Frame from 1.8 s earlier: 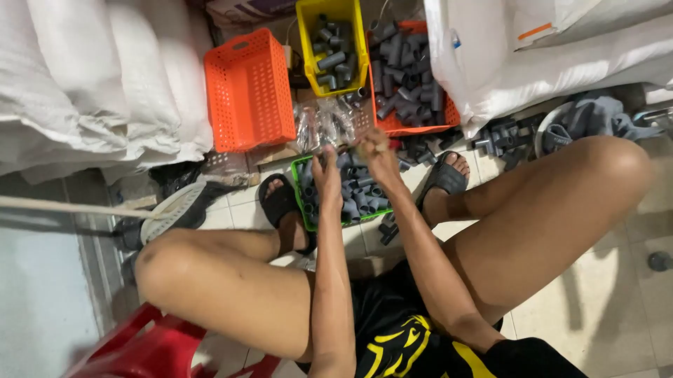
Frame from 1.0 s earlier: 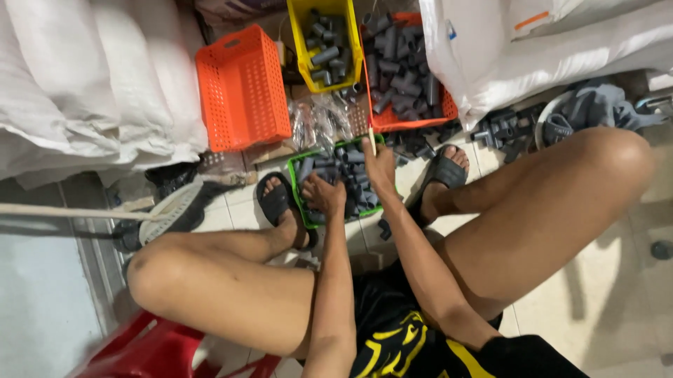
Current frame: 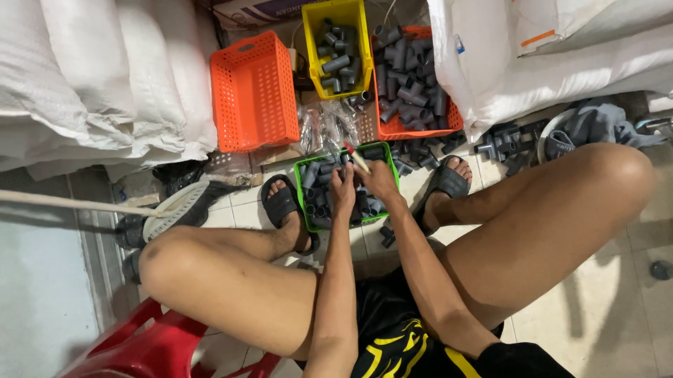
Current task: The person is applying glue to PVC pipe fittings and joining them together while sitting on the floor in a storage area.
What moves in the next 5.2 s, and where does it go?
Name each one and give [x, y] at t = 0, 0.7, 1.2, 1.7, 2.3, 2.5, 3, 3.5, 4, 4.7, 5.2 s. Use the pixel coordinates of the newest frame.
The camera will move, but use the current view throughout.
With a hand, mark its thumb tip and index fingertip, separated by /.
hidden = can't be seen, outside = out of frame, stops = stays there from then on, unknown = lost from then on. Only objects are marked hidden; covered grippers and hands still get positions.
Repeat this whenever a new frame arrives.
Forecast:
paintbrush with red-tipped handle: [359, 160] [362, 165] [357, 170] [354, 165] [372, 142] [376, 143] [377, 139] [382, 142] [387, 154] [394, 151] [395, 153]
gray PVC tee fitting: [345, 163] [346, 179] [339, 178] [343, 172] [341, 166] [350, 165] [345, 167] [347, 168] [354, 169] [358, 168] [361, 171]
gray PVC tee fitting: hidden hidden hidden hidden [371, 156] [367, 149] [369, 150] [372, 153] [380, 157] [386, 159] [388, 160]
left hand: [349, 164]/[351, 171] [334, 172]/[342, 172] [331, 176]/[340, 170] [334, 167]/[342, 162] [344, 170]/[345, 153] [351, 163]/[351, 152] [351, 166]/[352, 157] [352, 166]/[352, 158] [361, 171]/[360, 159] [359, 167]/[364, 157] [355, 172]/[368, 159]
right hand: [355, 169]/[359, 179] [364, 178]/[366, 171] [363, 183]/[359, 180] [353, 175]/[358, 165] [363, 153]/[371, 158] [358, 154]/[368, 165] [357, 160]/[366, 163] [358, 160]/[366, 165] [368, 158]/[376, 164] [374, 153]/[382, 161] [375, 159]/[384, 165]

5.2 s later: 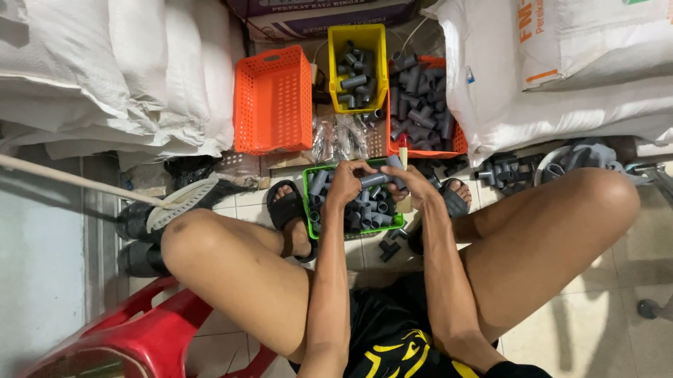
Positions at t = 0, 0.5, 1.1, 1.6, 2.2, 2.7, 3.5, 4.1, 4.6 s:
paintbrush with red-tipped handle: [403, 165] [396, 167] [392, 161] [374, 160] [362, 167] [371, 162] [372, 156] [372, 154] [364, 156]
gray PVC tee fitting: [369, 181] [362, 177] [355, 171] [341, 166] [338, 177] [349, 182] [344, 153] [339, 151] [342, 140]
gray PVC tee fitting: [395, 171] [386, 172] [383, 166] [365, 170] [354, 174] [359, 174] [360, 168] stops
left hand: [363, 182]/[377, 170] [365, 179]/[375, 163] [355, 169]/[354, 165] [351, 157]/[343, 159] [348, 180]/[346, 180] [352, 181]/[354, 188] [336, 152]/[351, 155] [337, 150]/[352, 145] [341, 146]/[354, 147]
right hand: [383, 170]/[391, 176] [373, 171]/[380, 174] [364, 163]/[376, 170] [365, 156]/[365, 174] [344, 179]/[348, 162] [351, 181]/[360, 171] [356, 174]/[359, 160] [355, 166]/[360, 155] [348, 167]/[354, 169]

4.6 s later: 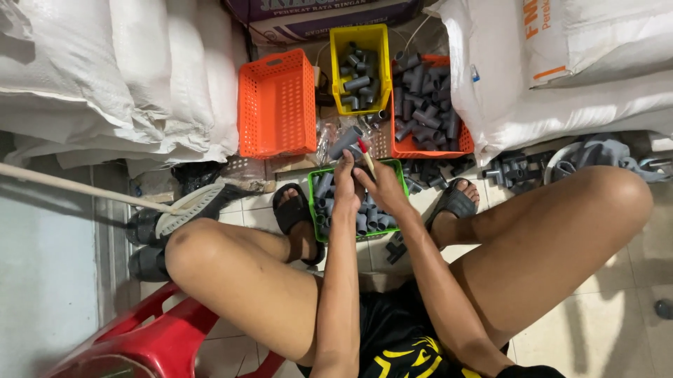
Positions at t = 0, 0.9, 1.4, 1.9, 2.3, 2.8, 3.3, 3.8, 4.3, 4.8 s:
paintbrush with red-tipped handle: [368, 160] [389, 156] [364, 176] [399, 153] [395, 155] [399, 154] [398, 152] [397, 151] [396, 155] [384, 167]
gray PVC tee fitting: [346, 144] [347, 153] [344, 165] [346, 165] [355, 164] [356, 163] [359, 172] [360, 172] [359, 170] [344, 161]
gray PVC tee fitting: [362, 168] [361, 166] [349, 182] [359, 167] hidden hidden hidden hidden hidden hidden
left hand: [345, 149]/[358, 150] [346, 150]/[343, 144] [326, 158]/[336, 158] [348, 159]/[354, 169] [347, 151]/[351, 148] [342, 159]/[351, 149] [360, 166]/[362, 150] [349, 163]/[363, 157] [349, 162]/[361, 150] [338, 156]/[342, 141]
right hand: [352, 172]/[358, 173] [369, 160]/[374, 159] [358, 189]/[356, 184] [395, 135]/[384, 134] [382, 149]/[379, 140] [386, 149]/[384, 145] [389, 147]/[384, 146] [382, 155]/[382, 150] [384, 150]/[383, 144] [372, 153]/[358, 146]

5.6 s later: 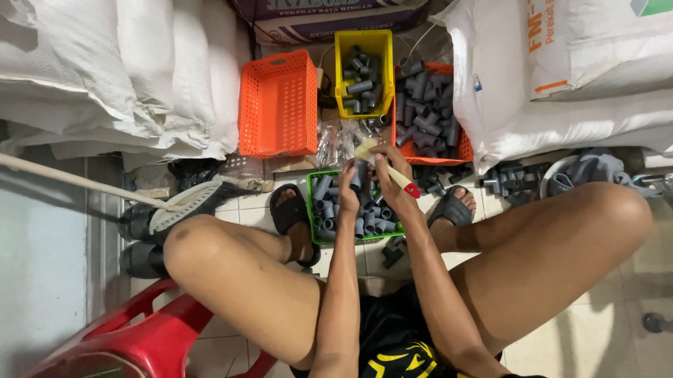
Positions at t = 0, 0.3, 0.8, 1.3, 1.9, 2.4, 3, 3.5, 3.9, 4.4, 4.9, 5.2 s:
paintbrush with red-tipped handle: [389, 170] [380, 185] [372, 184] [398, 170] [393, 174] [390, 170] [400, 158] [407, 163] [399, 162] [408, 160] [419, 155] [418, 154]
gray PVC tee fitting: [359, 173] [336, 171] [344, 180] [343, 178] [354, 176] [344, 172] [351, 173] [342, 175] [349, 175] [367, 182] [371, 185] [364, 178]
left hand: [358, 166]/[362, 154] [326, 170]/[332, 161] [327, 166]/[329, 169] [344, 171]/[341, 166] [356, 157]/[356, 163] [351, 160]/[347, 163] [364, 162]/[359, 161] [355, 159]/[348, 165] [366, 162]/[362, 170] [388, 179]/[379, 180] [385, 181]/[379, 183] [380, 176]/[370, 171]
right hand: [379, 156]/[367, 154] [357, 183]/[358, 178] [344, 196]/[348, 174] [370, 166]/[377, 154] [364, 167]/[375, 154] [363, 168]/[366, 153] [373, 155]/[377, 164] [382, 162]/[387, 163] [377, 167]/[386, 165] [392, 165]/[400, 178] [399, 161]/[404, 176] [396, 160]/[403, 175]

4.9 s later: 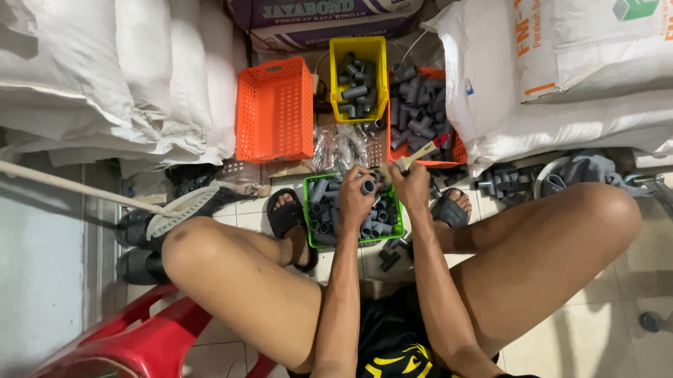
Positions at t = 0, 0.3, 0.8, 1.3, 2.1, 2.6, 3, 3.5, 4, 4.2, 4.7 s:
paintbrush with red-tipped handle: [413, 158] [415, 156] [408, 156] [408, 156] [412, 156] [406, 160] [415, 164] [398, 172] [387, 180] [393, 175] [407, 149]
gray PVC tee fitting: [367, 187] [359, 180] [359, 179] [354, 174] [342, 181] [344, 178] [348, 183] [349, 183] [345, 186] [347, 183] [358, 183]
left hand: [380, 183]/[375, 185] [376, 178]/[365, 173] [376, 178]/[362, 171] [368, 175]/[354, 158] [335, 155]/[332, 153] [343, 154]/[343, 152] [338, 155]/[347, 161] [337, 158]/[346, 161] [324, 165]/[342, 174] [327, 162]/[341, 172] [352, 155]/[369, 160]
right hand: [394, 163]/[399, 178] [391, 162]/[398, 177] [385, 163]/[391, 176] [378, 163]/[383, 159] [375, 162]/[376, 152] [368, 166]/[368, 161] [379, 149]/[376, 142] [363, 174]/[363, 169] [370, 192]/[376, 187] [371, 184]/[372, 184] [374, 160]/[380, 161]

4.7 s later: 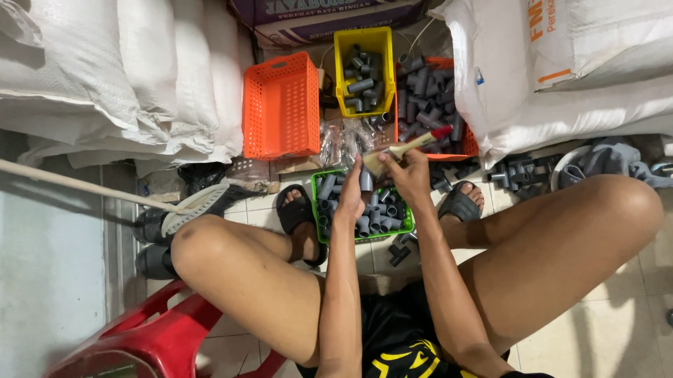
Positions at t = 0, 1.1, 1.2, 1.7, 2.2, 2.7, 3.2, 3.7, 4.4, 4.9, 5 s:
paintbrush with red-tipped handle: [406, 148] [388, 173] [396, 170] [390, 163] stops
gray PVC tee fitting: [365, 180] [344, 178] [342, 177] [342, 180] [347, 179] [350, 177] [352, 179] [352, 176] [350, 180] [348, 179] [345, 176]
left hand: [358, 152]/[375, 157] [316, 162]/[349, 161] [310, 156]/[339, 161] [318, 161]/[340, 169] [352, 168]/[349, 179] [368, 169]/[360, 174] [375, 175]/[365, 181] [371, 174]/[365, 179] [368, 174]/[355, 173] [356, 173]/[351, 174] [353, 172]/[351, 176]
right hand: [379, 157]/[386, 157] [371, 184]/[369, 176] [380, 180]/[380, 173] [358, 209]/[351, 190] [376, 172]/[372, 167] [362, 186]/[364, 174] [367, 186]/[371, 179] [366, 183]/[372, 181] [368, 180]/[377, 194] [359, 188]/[366, 185] [359, 189]/[362, 182]

